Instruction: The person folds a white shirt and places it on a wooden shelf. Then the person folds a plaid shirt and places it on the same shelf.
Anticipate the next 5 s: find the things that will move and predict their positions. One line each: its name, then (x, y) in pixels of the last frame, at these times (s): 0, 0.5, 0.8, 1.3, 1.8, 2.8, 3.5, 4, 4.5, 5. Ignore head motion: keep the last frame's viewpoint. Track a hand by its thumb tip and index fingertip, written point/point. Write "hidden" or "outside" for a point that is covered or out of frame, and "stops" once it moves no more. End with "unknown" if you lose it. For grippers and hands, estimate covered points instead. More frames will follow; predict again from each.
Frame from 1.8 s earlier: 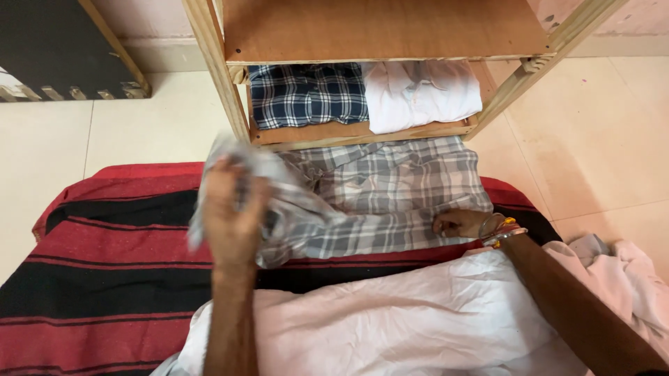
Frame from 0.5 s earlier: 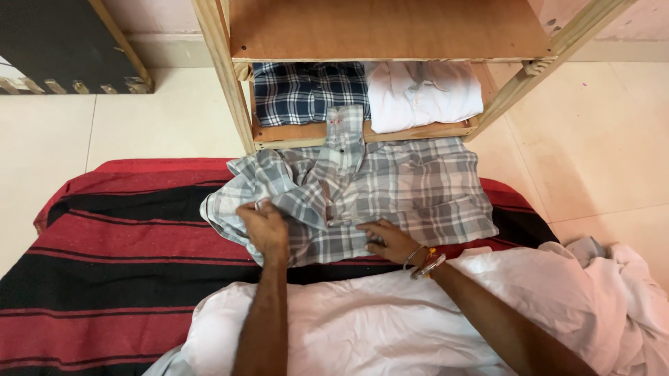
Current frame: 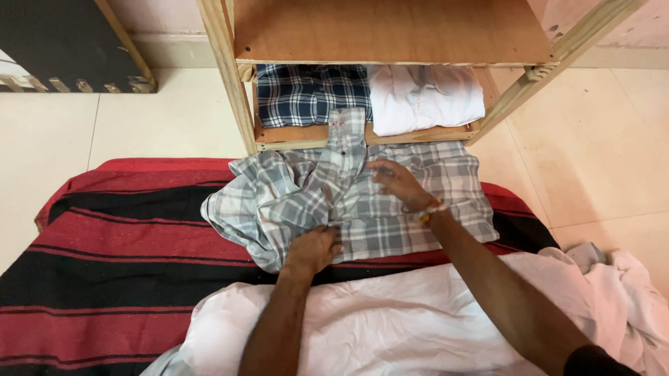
left hand: (341, 248)/(335, 236) (339, 258)/(328, 234) (339, 252)/(319, 218) (332, 239)/(316, 223) (330, 234)/(309, 219) (302, 243)/(304, 240) (316, 247)/(304, 246) (317, 240)/(315, 231) (316, 276)/(315, 267) (309, 213)/(299, 177)
right hand: (373, 177)/(368, 170) (377, 120)/(380, 107) (451, 123)/(449, 109) (429, 186)/(423, 176) (448, 180)/(452, 168) (456, 211)/(463, 196) (446, 241)/(438, 217) (461, 233)/(448, 212) (470, 256)/(458, 251) (458, 208)/(453, 204)

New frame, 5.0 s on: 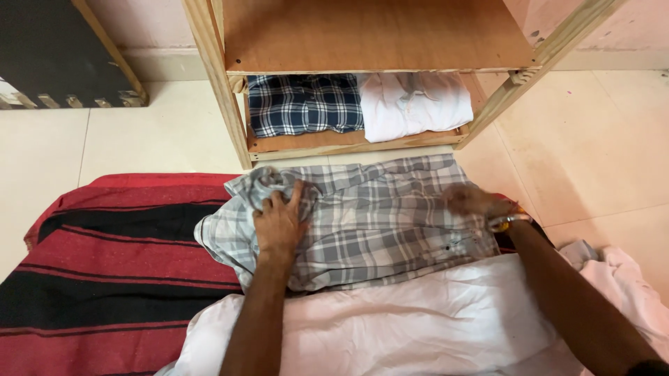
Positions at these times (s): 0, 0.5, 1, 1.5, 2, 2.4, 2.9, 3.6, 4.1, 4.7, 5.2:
grey and white plaid shirt: (347, 225) (345, 223) (348, 228) (348, 234) (344, 234) (335, 232) (344, 232) (342, 232) (344, 233) stops
left hand: (304, 221)/(293, 185) (270, 169)/(263, 163) (265, 185)/(270, 170) (268, 210)/(260, 208) (246, 189)/(233, 183) (146, 187)/(156, 166) (359, 248)/(367, 232) (295, 244)/(297, 223) (307, 229)/(309, 217) (299, 200)/(297, 197) (284, 194)/(270, 183)
right hand: (451, 210)/(446, 207) (448, 161)/(442, 159) (492, 161)/(486, 160) (463, 206)/(477, 204) (406, 226)/(399, 204) (407, 227)/(400, 204) (408, 235)/(399, 204) (447, 192)/(436, 197) (414, 197)/(429, 187) (475, 213)/(468, 210) (466, 198)/(474, 204)

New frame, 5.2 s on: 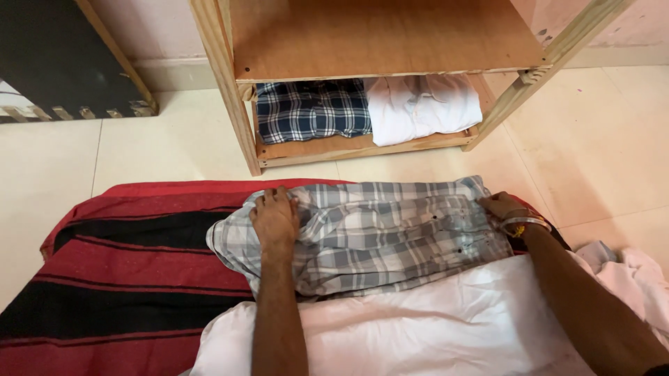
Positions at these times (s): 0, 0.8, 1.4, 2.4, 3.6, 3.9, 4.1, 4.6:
grey and white plaid shirt: (358, 239) (354, 237) (350, 236) (350, 220) (350, 224) stops
left hand: (293, 200)/(280, 189) (295, 207)/(284, 196) (288, 212)/(276, 206) (276, 190)/(253, 169) (350, 231)/(330, 207) stops
right hand: (478, 200)/(485, 206) (455, 209)/(477, 191) (449, 209)/(478, 201) (454, 190)/(479, 173) (461, 208)/(486, 210) (454, 208)/(481, 200) (456, 200)/(483, 200) (460, 193)/(476, 188)

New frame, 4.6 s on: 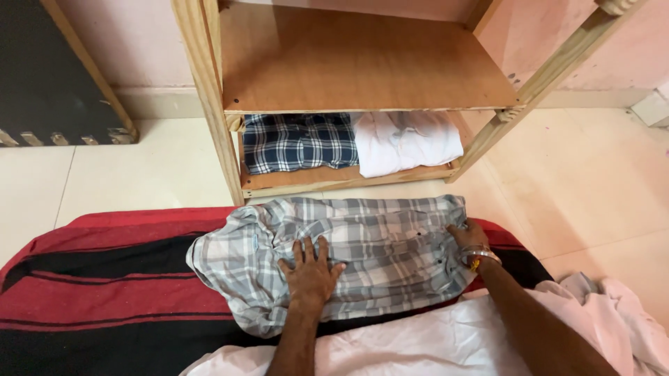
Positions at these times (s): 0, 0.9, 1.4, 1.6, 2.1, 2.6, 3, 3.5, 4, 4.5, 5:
grey and white plaid shirt: (334, 259) (310, 263) stops
left hand: (344, 263)/(321, 237) (355, 242)/(354, 236) (345, 240)/(328, 238) (346, 243)/(347, 252) (337, 238)/(335, 255) (336, 264)/(321, 235) (337, 262)/(322, 232) (337, 250)/(333, 242) (340, 257)/(330, 241) (335, 250)/(328, 245) (337, 254)/(323, 240)
right hand: (449, 226)/(464, 220) (372, 231)/(379, 215) (353, 257)/(353, 225) (380, 253)/(381, 233) (375, 283)/(377, 273) (366, 260)/(360, 249) (344, 229)/(350, 225) (360, 251)/(337, 241) (366, 214)/(355, 202) (374, 210)/(377, 206) (371, 204)/(369, 200)

